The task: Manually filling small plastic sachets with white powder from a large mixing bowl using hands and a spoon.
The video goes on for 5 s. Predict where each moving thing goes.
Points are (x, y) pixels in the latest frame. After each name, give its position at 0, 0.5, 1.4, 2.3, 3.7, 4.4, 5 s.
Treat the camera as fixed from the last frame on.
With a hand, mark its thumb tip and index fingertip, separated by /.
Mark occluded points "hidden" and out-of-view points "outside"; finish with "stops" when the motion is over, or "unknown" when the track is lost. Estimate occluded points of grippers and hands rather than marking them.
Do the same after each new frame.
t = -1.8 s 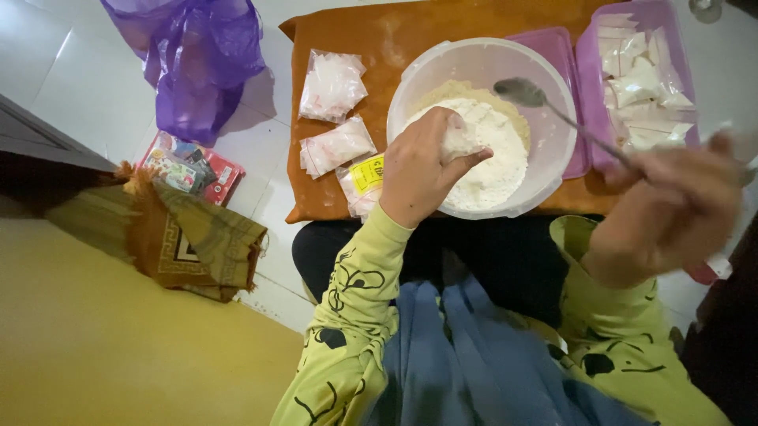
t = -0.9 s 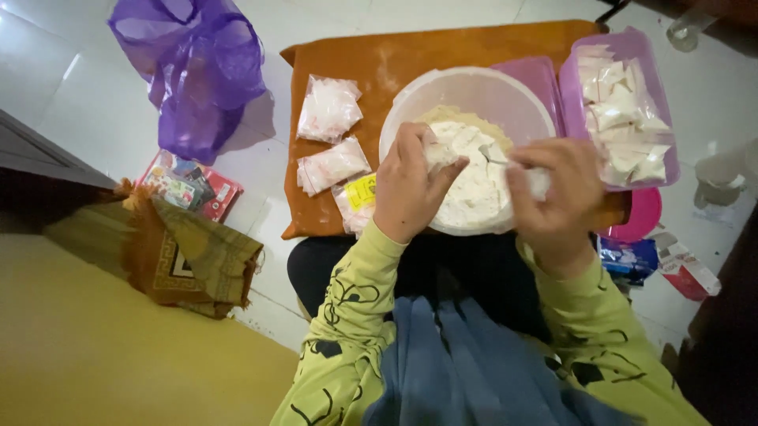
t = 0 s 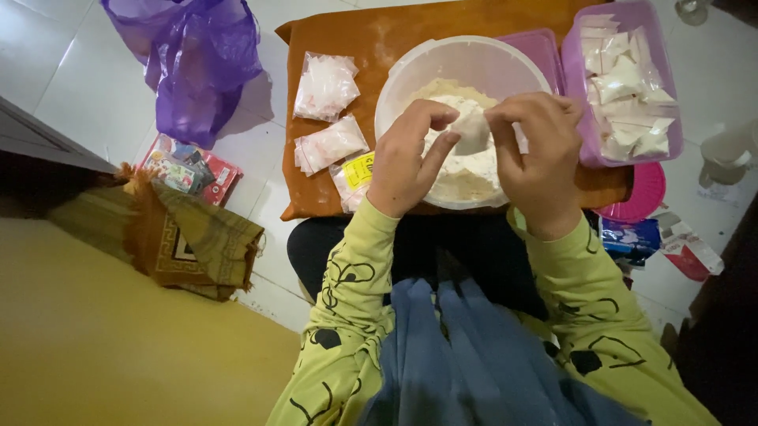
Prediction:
small clear zip sachet: (469, 128) (464, 130) (464, 132) (461, 135) (467, 135) (462, 144) (468, 145)
left hand: (459, 132)/(457, 113) (447, 116)/(454, 124) (442, 117)/(446, 124) (442, 117)/(445, 127) (455, 122)/(454, 125) (462, 134)/(457, 134) (459, 131)/(458, 132)
right hand: (492, 108)/(484, 118) (481, 114)/(480, 111) (482, 119)/(496, 109) (477, 123)/(493, 92) (486, 118)/(490, 104) (475, 132)/(472, 113) (484, 130)/(502, 122)

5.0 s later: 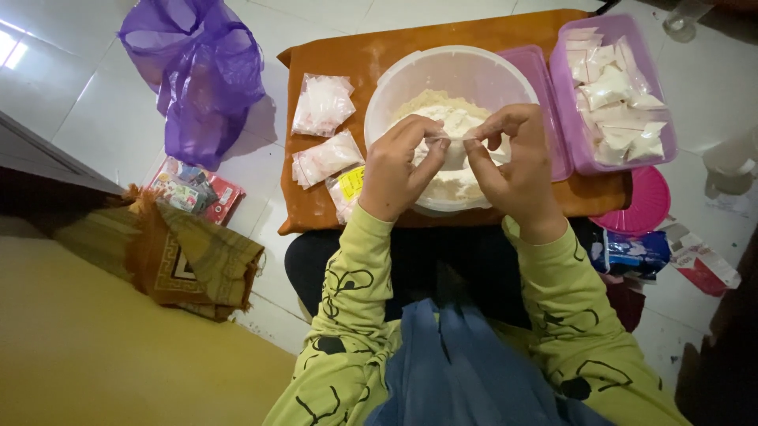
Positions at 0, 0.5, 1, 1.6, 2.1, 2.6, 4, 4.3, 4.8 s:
small clear zip sachet: (454, 151) (451, 147) (455, 157) (450, 151) (452, 150) (468, 137) (591, 100) stops
left hand: (444, 138)/(443, 139) (438, 134)/(438, 138) (446, 146)/(447, 151) (439, 134)/(438, 136) (457, 153)/(447, 144) (464, 155)/(449, 135) (458, 155)/(445, 144) (437, 151)/(442, 147) (387, 132)/(379, 109)
right hand: (470, 138)/(485, 129) (465, 135)/(480, 111) (458, 143)/(466, 134) (463, 132)/(463, 133) (465, 137)/(467, 139) (484, 124)/(487, 129) (522, 115)/(518, 114) (450, 144)/(450, 145) (458, 148)/(457, 142)

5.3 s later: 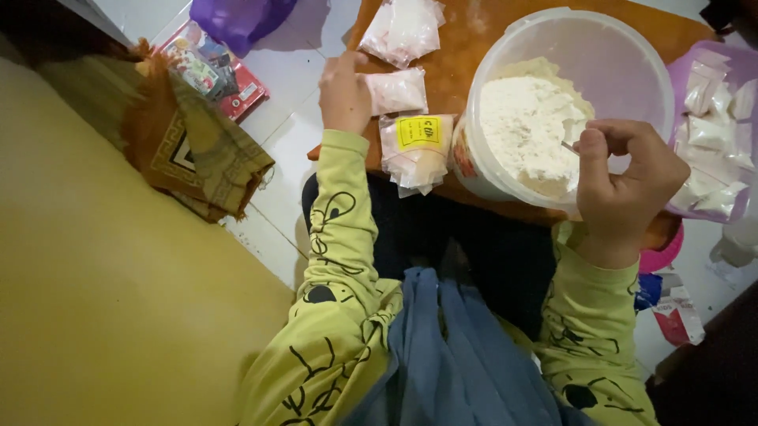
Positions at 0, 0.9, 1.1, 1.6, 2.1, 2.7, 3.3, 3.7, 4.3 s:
Zip In pack of empty sachets: (392, 91) (404, 91) (407, 95) (403, 98) (413, 89) stops
left hand: (354, 84)/(364, 61) (375, 91)/(368, 72) (374, 97)/(370, 73) (384, 102)/(366, 86) (374, 97)/(372, 83) (375, 99)/(369, 86) (374, 104)/(371, 86) (377, 89)/(377, 73) (381, 73)/(379, 46)

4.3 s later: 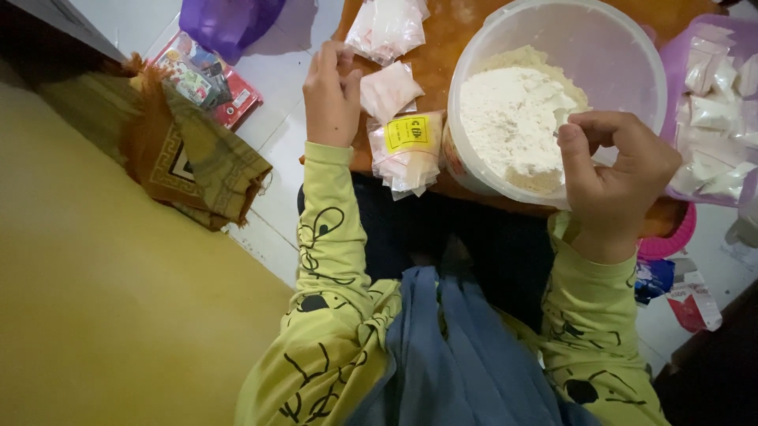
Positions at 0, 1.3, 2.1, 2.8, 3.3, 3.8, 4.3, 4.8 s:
small clear zip sachet: hidden (438, 47) (564, 129) (580, 129) (576, 130) (575, 134) (581, 118) (575, 124)
Zip In pack of empty sachets: (390, 91) (415, 96) stops
left hand: (355, 77)/(349, 51) (398, 52)/(385, 34) (545, 82)/(564, 80) (565, 108)/(566, 108) (568, 104)/(573, 91) (571, 118)/(573, 104) (564, 121)/(566, 114) (557, 123)/(562, 113)
right hand: (568, 126)/(573, 120) (569, 127)/(574, 122) (585, 114)/(588, 112) (624, 105)/(616, 106) (621, 109)/(637, 105) (618, 113)/(630, 111) (598, 114)/(603, 112) (592, 119)/(599, 103)

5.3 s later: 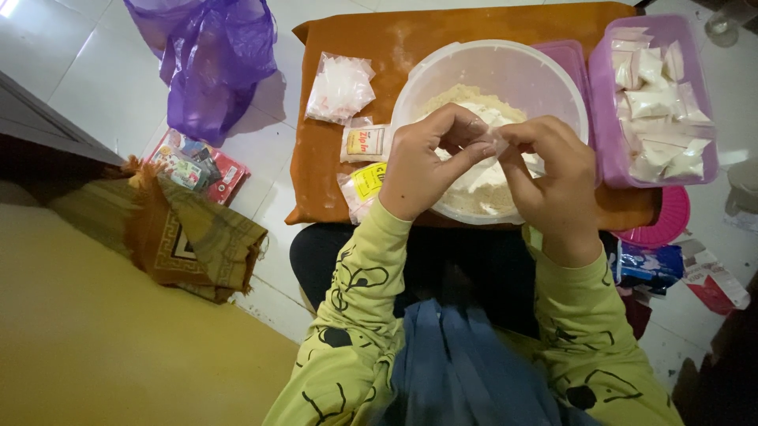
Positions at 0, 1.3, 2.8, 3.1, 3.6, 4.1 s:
small clear zip sachet: (494, 142) (493, 127) (482, 151) stops
left hand: (492, 146)/(484, 134) (515, 163)/(494, 95) (506, 168)/(504, 123) (504, 166)/(503, 118) (505, 170)/(495, 127) (503, 164)/(483, 137)
right hand: (502, 141)/(494, 135) (493, 155)/(499, 143) (474, 181)/(485, 149) (474, 187)/(484, 150) (489, 191)/(483, 156) (482, 191)/(491, 158)

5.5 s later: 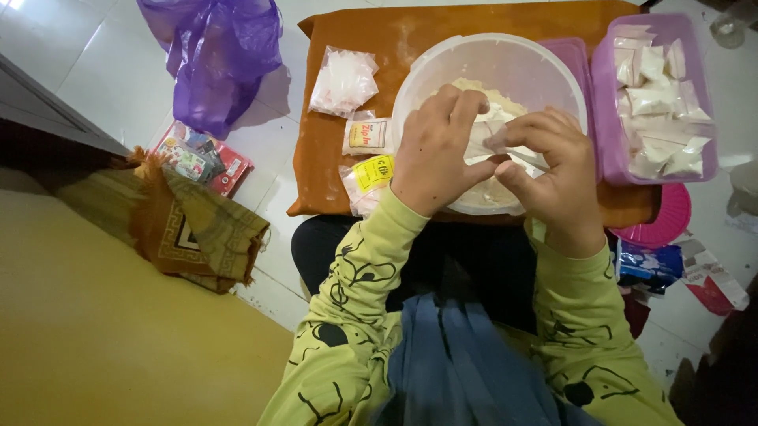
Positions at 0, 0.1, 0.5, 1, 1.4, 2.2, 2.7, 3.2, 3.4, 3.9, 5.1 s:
metal spoon: (529, 161) (529, 161) (529, 161) (529, 161) (524, 158) (524, 125) (528, 121) (588, 107) (600, 107) (584, 127) (520, 169)
small clear zip sachet: (487, 138) (488, 137) (492, 136) (482, 126) (467, 117) (466, 126) (467, 132) (479, 139) (480, 142) (483, 141) (477, 148)
left hand: (505, 157)/(482, 106) (502, 153)/(483, 103) (500, 150)/(495, 115) (507, 138)/(492, 108) (497, 134)/(472, 94) (493, 139)/(473, 110) (494, 145)/(473, 118) (503, 155)/(475, 131) (503, 155)/(474, 134) (505, 157)/(475, 134) (508, 169)/(486, 128)
right hand: (488, 173)/(492, 151) (491, 171)/(493, 149) (491, 173)/(496, 145) (544, 176)/(518, 122) (517, 172)/(536, 141) (505, 144)/(516, 108) (538, 106)/(534, 114) (696, 78)/(661, 103) (732, 86)/(687, 100) (744, 105)/(692, 116) (555, 185)/(543, 182)

